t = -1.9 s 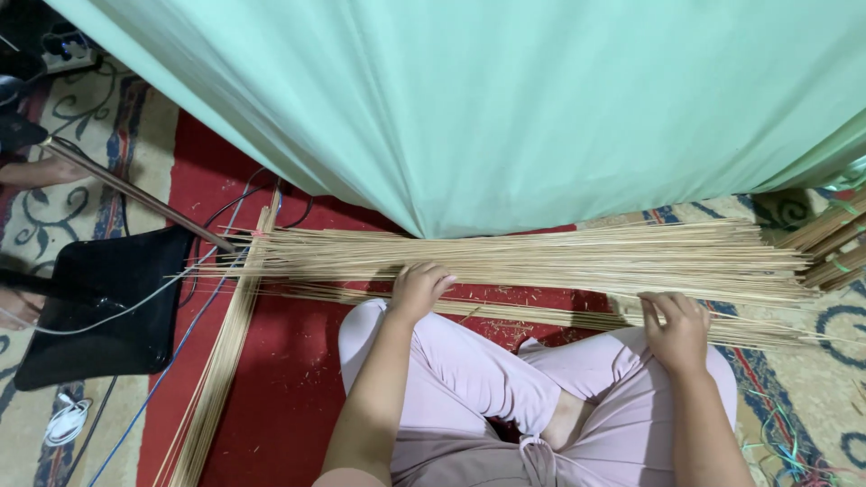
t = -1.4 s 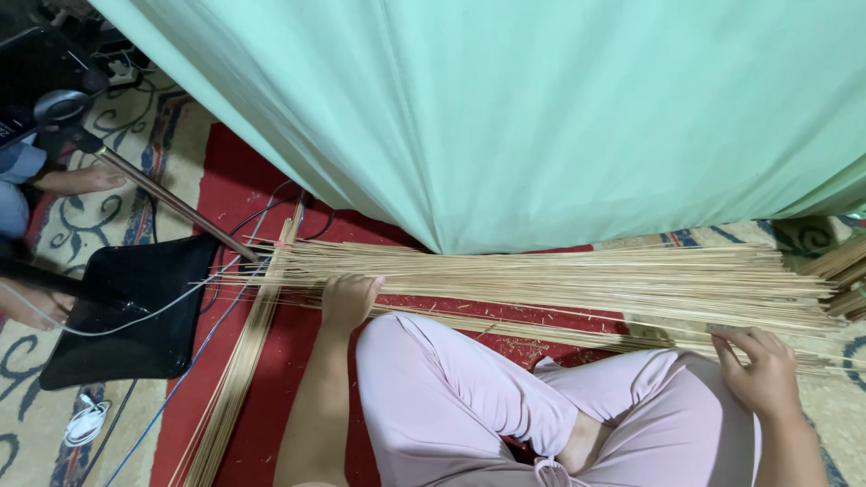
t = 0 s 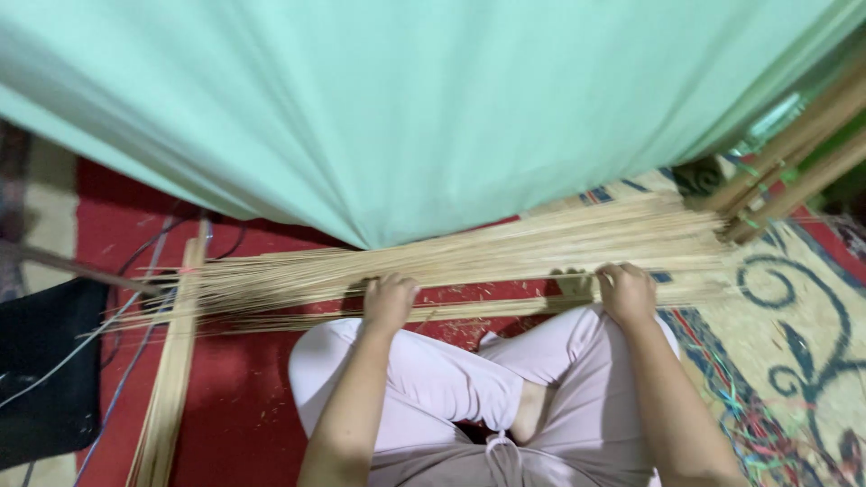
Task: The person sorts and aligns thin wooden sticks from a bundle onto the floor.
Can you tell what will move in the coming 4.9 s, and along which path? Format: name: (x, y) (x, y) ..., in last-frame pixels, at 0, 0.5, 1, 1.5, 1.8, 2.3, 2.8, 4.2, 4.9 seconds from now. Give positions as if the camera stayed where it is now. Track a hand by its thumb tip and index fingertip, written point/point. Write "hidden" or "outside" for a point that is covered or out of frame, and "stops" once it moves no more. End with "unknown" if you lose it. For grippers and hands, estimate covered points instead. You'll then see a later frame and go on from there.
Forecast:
thin wooden stick: (494, 280) (470, 286) (475, 300) hidden hidden hidden hidden hidden hidden
thin wooden stick: hidden hidden hidden hidden hidden hidden hidden (467, 272) (446, 295)
left hand: (417, 290)/(416, 289) (384, 301)/(382, 306) (411, 308)/(409, 302) (420, 331)/(417, 320) (438, 342)/(439, 331) (428, 326)/(432, 297) (417, 284)/(413, 275) (467, 279)/(468, 273) (428, 299)/(424, 295)
right hand: (600, 276)/(599, 271) (579, 274)/(578, 275) (574, 287)/(571, 284) (570, 296)/(566, 287) (568, 297)/(565, 288) (535, 311)/(519, 284) (544, 261)/(542, 252) (491, 267)/(480, 262) (512, 284)/(509, 277)

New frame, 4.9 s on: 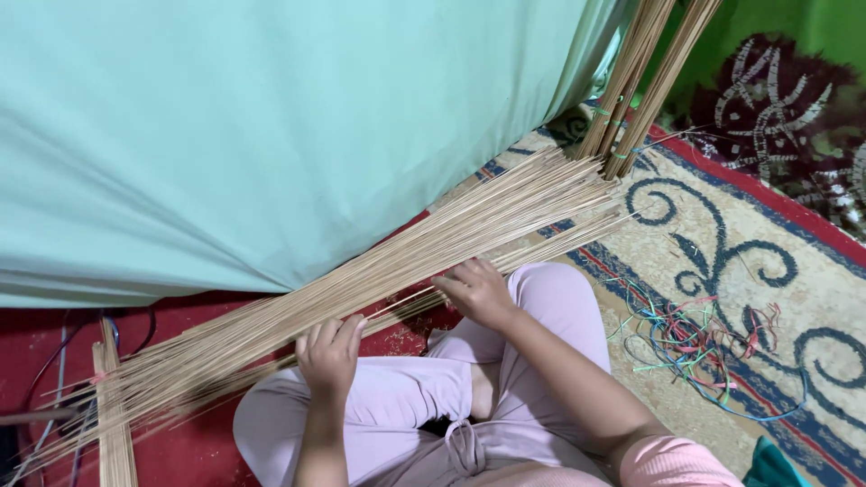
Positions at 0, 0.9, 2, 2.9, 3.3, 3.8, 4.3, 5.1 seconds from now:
thin wooden stick: (379, 313) (317, 349) (347, 328) (320, 341) (284, 358) (288, 354) (288, 359) (282, 358)
right hand: (439, 283)/(435, 278) (447, 304)/(440, 301) (513, 265)/(514, 258) (504, 272)/(498, 270) (480, 281)/(472, 279) (493, 276)/(488, 275) (497, 272)/(498, 264) (492, 282)/(477, 281)

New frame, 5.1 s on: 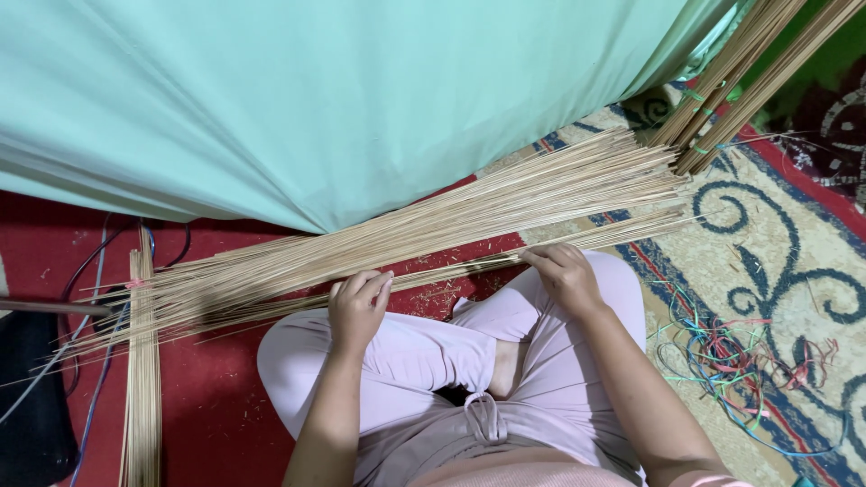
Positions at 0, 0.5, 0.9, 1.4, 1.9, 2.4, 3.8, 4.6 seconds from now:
thin wooden stick: (311, 298) (304, 302) (280, 335) (271, 355) (235, 333) (235, 332) (242, 307) (242, 308)
left hand: (389, 281)/(390, 277) (403, 286)/(402, 283) (447, 293)/(442, 293) (488, 286)/(474, 285) (491, 285)/(479, 285) (493, 293)/(467, 293) (484, 288)/(478, 276) (464, 273)/(462, 269)
right hand: (536, 259)/(521, 255) (525, 264)/(517, 260) (497, 284)/(485, 282) (496, 282)/(493, 281) stops

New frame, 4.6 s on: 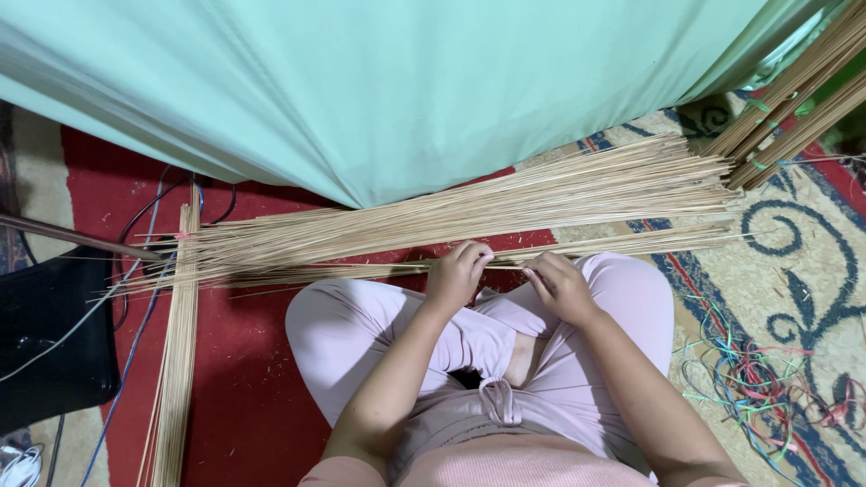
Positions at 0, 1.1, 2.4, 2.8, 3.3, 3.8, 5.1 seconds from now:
thin wooden stick: (277, 264) (290, 281) (435, 262) (455, 268) (452, 256) stops
left hand: (491, 258)/(489, 254) (445, 236)/(445, 233) (439, 264)/(426, 266) (480, 269)/(468, 272) (413, 259)/(395, 267) (396, 259)/(373, 264) (425, 259)/(410, 261)
right hand: (524, 271)/(522, 270) (524, 273)/(523, 271) (646, 258)/(648, 251) (527, 268)/(523, 262) (585, 255)/(586, 245) (630, 254)/(621, 249) (536, 249)/(532, 242)

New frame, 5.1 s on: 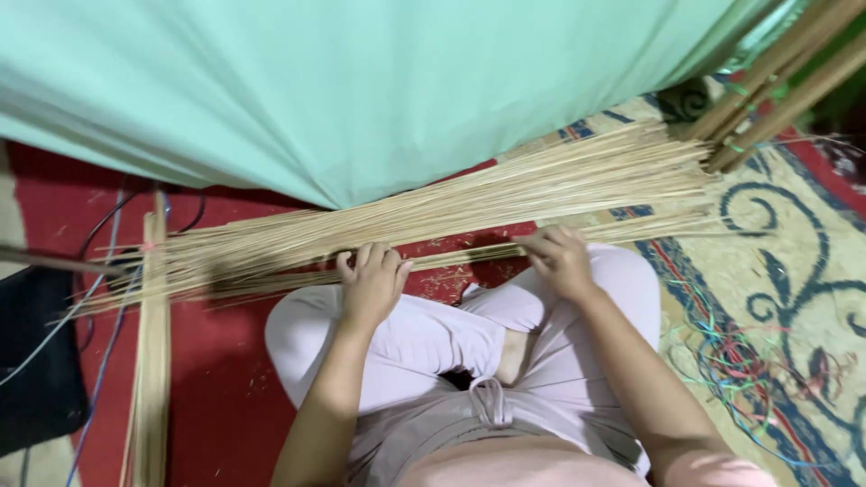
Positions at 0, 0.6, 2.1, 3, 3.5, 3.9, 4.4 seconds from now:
thin wooden stick: hidden hidden hidden (438, 224) (400, 257) (384, 267) (361, 264)
left hand: (412, 265)/(395, 268) (380, 261)/(376, 270) (401, 235)/(401, 234) (425, 240)/(415, 236) (384, 264)/(370, 265) (403, 273)/(394, 266) (386, 264)/(385, 260)
right hand: (524, 248)/(519, 242) (527, 237)/(522, 234) (516, 221)/(515, 216) (513, 215)/(503, 205) (503, 240)/(499, 234) (495, 250)/(491, 244) (549, 234)/(551, 228)

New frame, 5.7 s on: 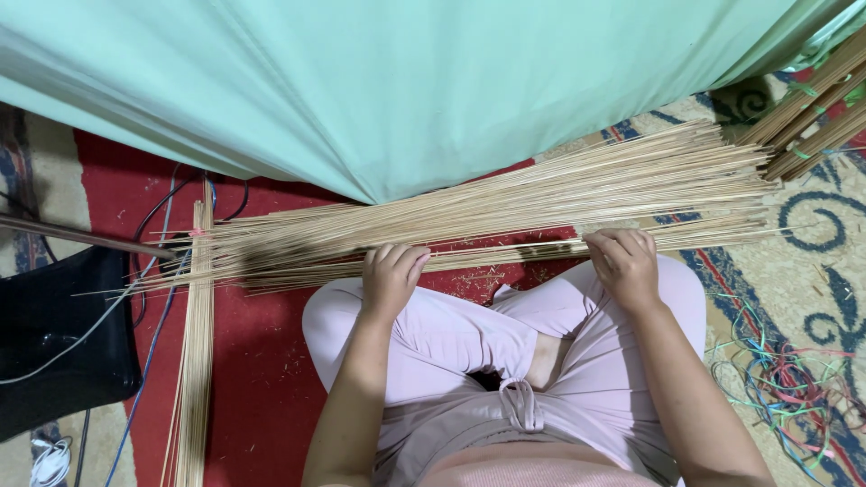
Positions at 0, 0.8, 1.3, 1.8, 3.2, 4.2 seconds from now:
thin wooden stick: (413, 256) (448, 254) (469, 257) (492, 243) (456, 249) (478, 253)
left hand: (428, 258)/(428, 253) (436, 259)/(439, 254) (441, 261)/(441, 256) (433, 257)/(435, 253) (369, 257)/(368, 255) (371, 270)/(368, 266)
right hand: (592, 242)/(586, 238) (612, 246)/(605, 237) (572, 255)/(567, 250) (621, 241)/(615, 231) (572, 252)/(569, 245) (582, 253)/(575, 248)

